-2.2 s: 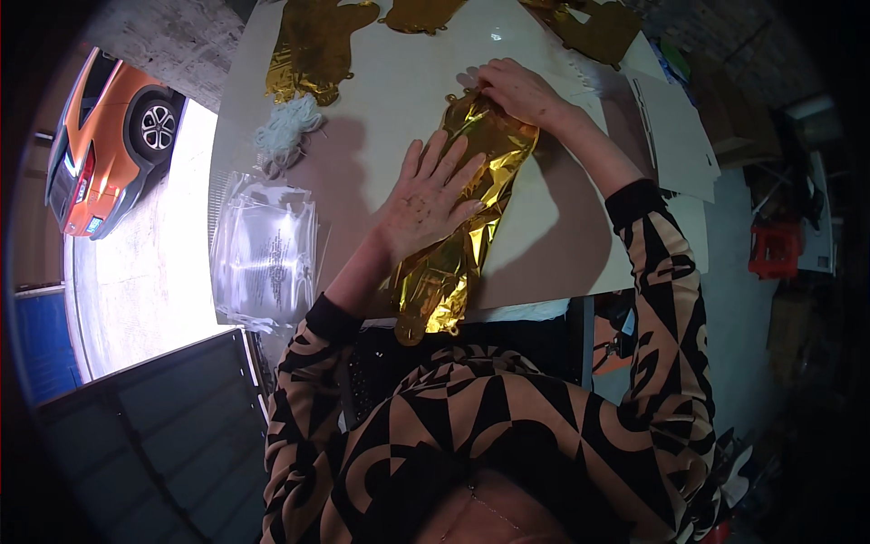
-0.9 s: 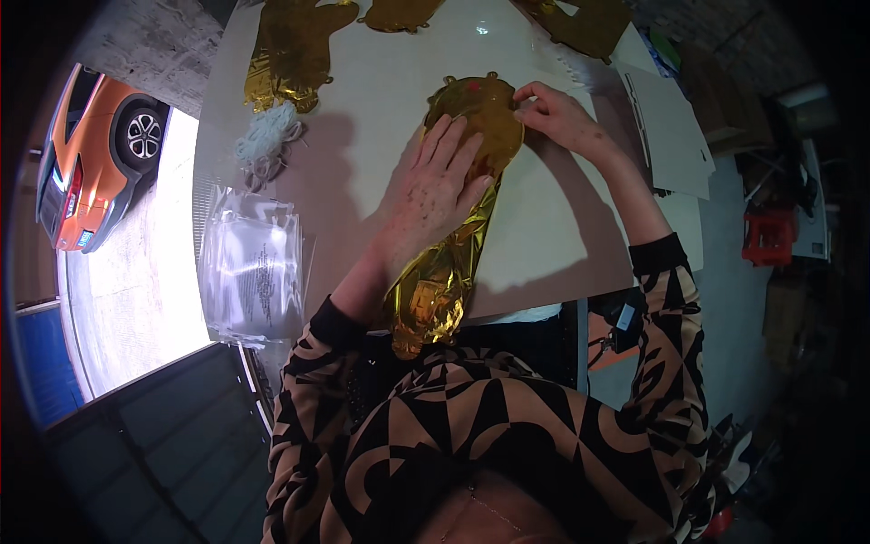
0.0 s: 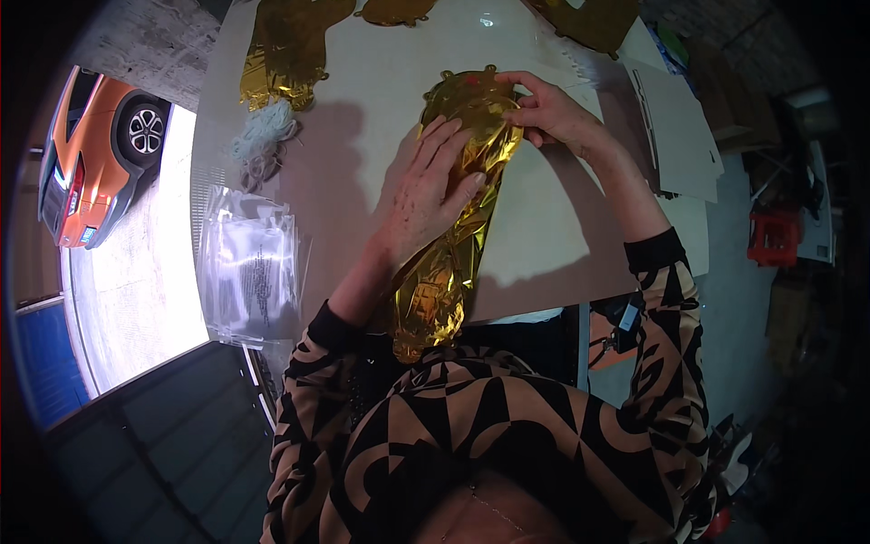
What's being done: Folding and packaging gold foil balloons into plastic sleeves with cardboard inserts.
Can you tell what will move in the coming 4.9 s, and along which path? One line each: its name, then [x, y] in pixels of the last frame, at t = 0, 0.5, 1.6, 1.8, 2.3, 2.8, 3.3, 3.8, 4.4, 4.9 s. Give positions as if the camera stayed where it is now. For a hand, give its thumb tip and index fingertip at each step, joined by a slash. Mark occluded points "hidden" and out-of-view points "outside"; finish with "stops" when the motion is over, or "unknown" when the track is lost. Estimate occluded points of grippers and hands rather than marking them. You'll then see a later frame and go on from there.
gold foil balloon: [458, 211] [455, 210] [447, 199] [446, 199] [440, 199] [441, 197] [444, 194] [436, 194] [406, 222] [400, 254]
left hand: [479, 179]/[467, 130] [457, 210]/[455, 189] [478, 167]/[446, 158] [477, 169]/[444, 161] [469, 181]/[437, 163] [463, 180]/[445, 170] [459, 175]/[450, 164] [475, 206]/[461, 147] [436, 221]/[433, 179] [382, 252]/[390, 222]
right hand: [504, 119]/[495, 89] [529, 121]/[490, 103] [482, 108]/[465, 87] [477, 106]/[461, 84] [487, 95]/[465, 74] [488, 102]/[479, 102] [477, 100]/[485, 94] [471, 100]/[477, 90] [396, 169]/[386, 130] [399, 201]/[381, 165]

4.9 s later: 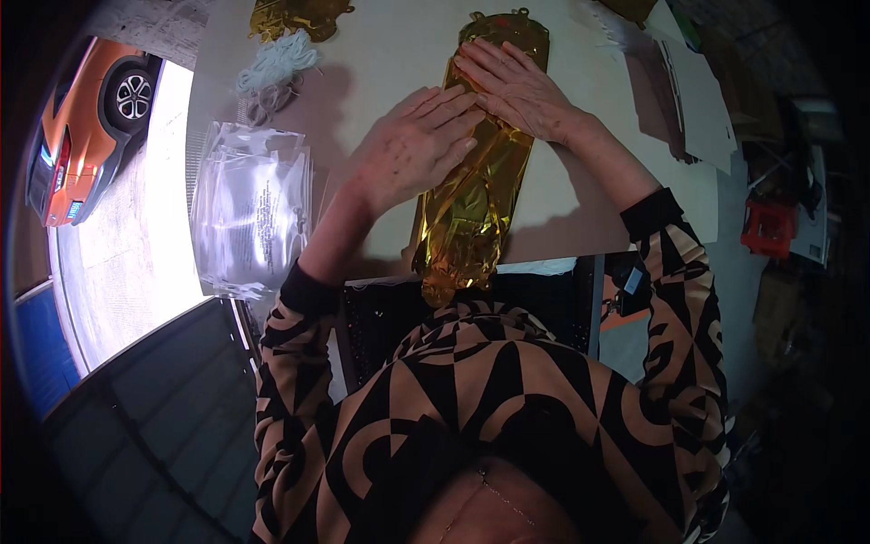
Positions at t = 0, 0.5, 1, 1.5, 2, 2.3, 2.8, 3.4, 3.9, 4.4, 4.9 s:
gold foil balloon: [480, 152] [472, 166] [478, 176] [497, 155] [489, 148] [487, 148] [483, 136] [483, 127] [489, 123] [540, 154] [608, 164]
left hand: [470, 142]/[478, 110] [438, 220]/[453, 180] [504, 242]/[526, 195] [533, 226]/[556, 183] unknown
right hand: [477, 97]/[459, 58] [462, 121]/[449, 75] unknown

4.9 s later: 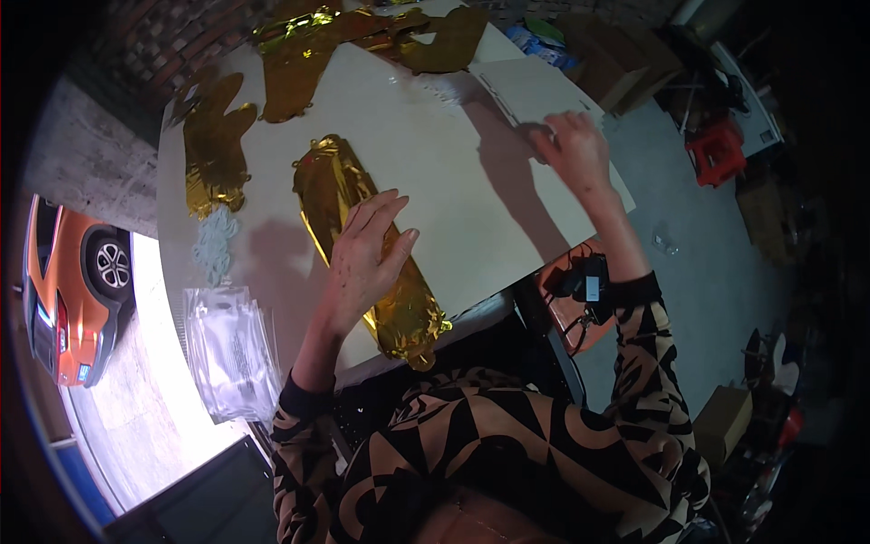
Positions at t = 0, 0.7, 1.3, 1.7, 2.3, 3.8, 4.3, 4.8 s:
gold foil balloon: [364, 248] [380, 222] stops
grey cardboard insert: [538, 103] [539, 102] [541, 103] [543, 103] [542, 101] [543, 102] [462, 149] [359, 218]
left hand: [410, 232]/[399, 200] [532, 119]/[521, 128] [532, 125]/[530, 138] [533, 115]/[526, 123] [534, 125]/[524, 120] [530, 108]/[529, 116] [427, 133]/[433, 137] [243, 261]/[249, 249]
right hand: [541, 138]/[551, 123] [593, 113]/[595, 112] [584, 139]/[588, 122] [559, 141]/[554, 131] [556, 128]/[567, 106] [573, 127]/[572, 120] [512, 158]/[517, 124] [330, 248]/[334, 239]

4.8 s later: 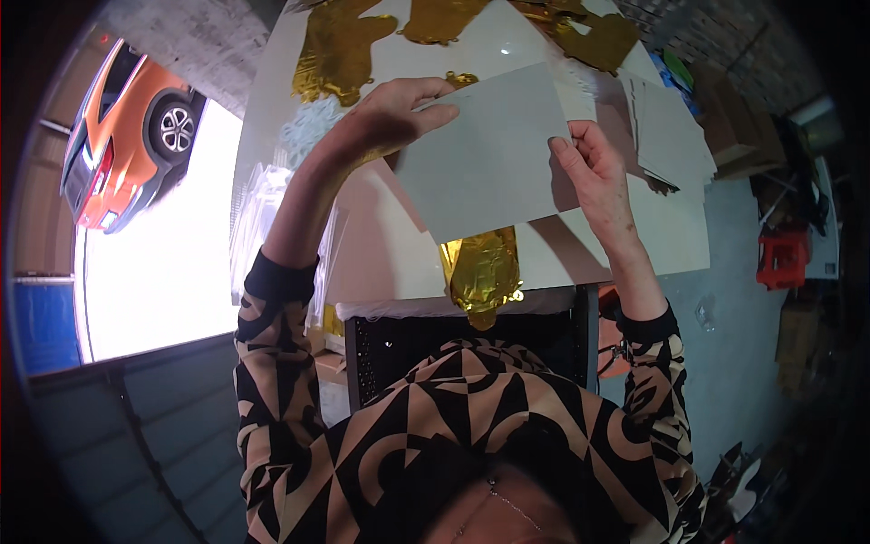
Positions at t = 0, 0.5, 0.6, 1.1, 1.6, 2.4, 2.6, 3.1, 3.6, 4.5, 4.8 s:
gold foil balloon: [477, 248] [477, 248] [477, 248] [477, 248] [477, 248] [477, 248] [477, 248] [477, 248] [477, 248] [453, 182] [454, 190]
grey cardboard insert: [487, 152] [280, 341] [282, 369] [313, 393] [334, 384] [352, 246] [406, 155] [444, 122] [442, 125] [447, 131] [447, 136]
left hand: [451, 110]/[448, 107] [240, 316]/[242, 303] [242, 357]/[244, 343] [268, 382]/[267, 376] [298, 371]/[304, 361] [275, 276]/[276, 276] [316, 163]/[314, 157] [444, 137]/[448, 113] [455, 150]/[458, 121] [466, 139]/[472, 117] [465, 146]/[470, 123]
right hand: [552, 143]/[551, 138] [323, 336]/[317, 320] [318, 362]/[314, 347] [336, 373]/[331, 360] [360, 361]/[358, 351] [401, 226]/[403, 217] [456, 138]/[459, 137] [483, 109]/[488, 109] [489, 116]/[493, 103] [472, 176]/[464, 149] [477, 217]/[472, 179]

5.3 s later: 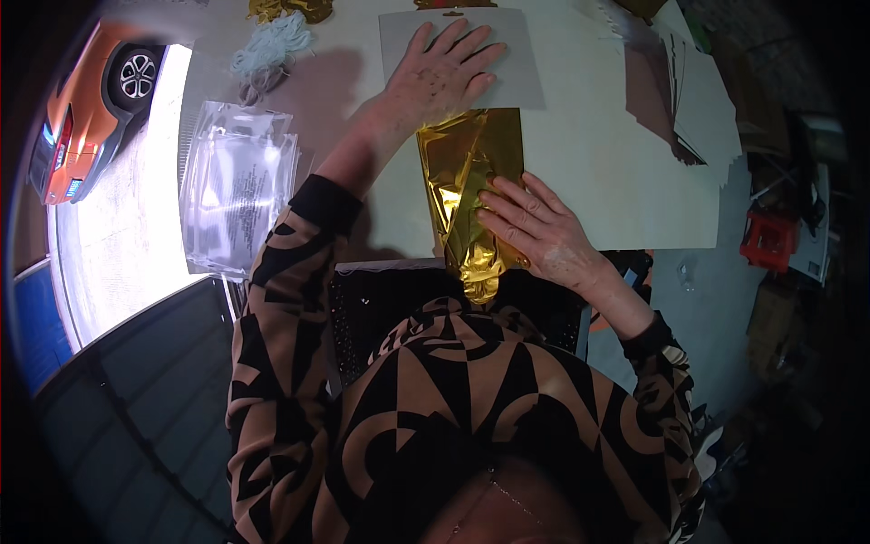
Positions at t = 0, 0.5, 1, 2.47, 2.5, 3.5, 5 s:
gold foil balloon: [470, 150] [455, 87] [464, 9] [458, 7] [457, 7] outside outside
grey cardboard insert: [459, 60] [452, 41] [461, 15] [450, 23] [449, 23] [445, 6] [443, 2]
left hand: [488, 78]/[500, 46] [467, 47]/[479, 6] outside [404, 55]/outside [402, 56]/outside [411, 58]/outside [412, 53]/[412, 21]
right hand: [512, 238]/[481, 206] [513, 111]/[498, 100] outside [488, 12]/[488, 21] [488, 11]/[487, 20] outside [496, 23]/[501, 27]

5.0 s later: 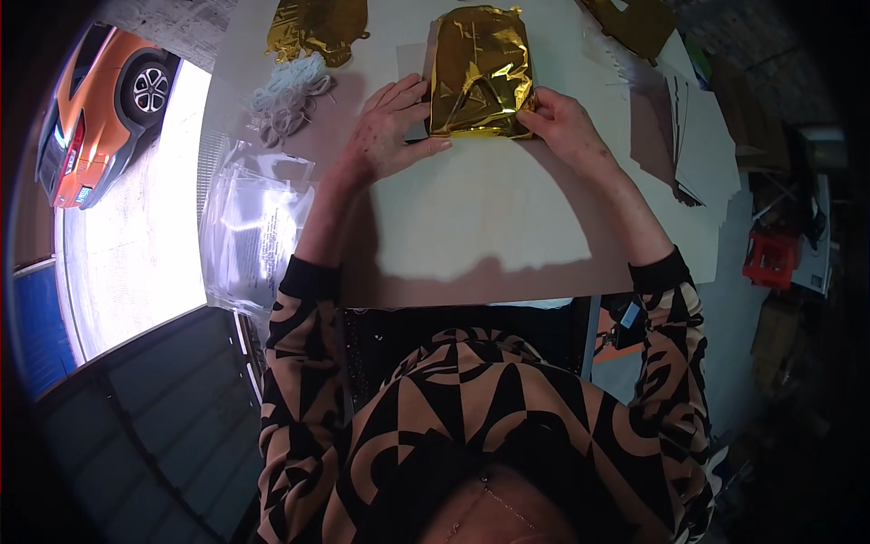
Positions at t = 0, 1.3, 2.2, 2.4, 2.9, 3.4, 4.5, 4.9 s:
gold foil balloon: [480, 76] [486, 59] [477, 8] [470, 8] [470, 12] [491, 29] [506, 50] [495, 50]
grey cardboard insert: [470, 90] [481, 71] [477, 29] [470, 25] [470, 26] [492, 41] [505, 66] [497, 71]
left hand: [442, 143]/[442, 108] [511, 103]/[509, 56] [515, 74]/[503, 30] [508, 69]/[499, 29] [511, 66]/[507, 26] [523, 81]/[524, 42] [521, 104]/[525, 58] [517, 112]/[518, 62]
right hand: [519, 113]/[522, 114] [526, 83]/[531, 93] [468, 46]/[445, 18] [452, 20]/[432, 3] outside [526, 32]/outside [552, 157]/[570, 102] [534, 168]/[546, 108]

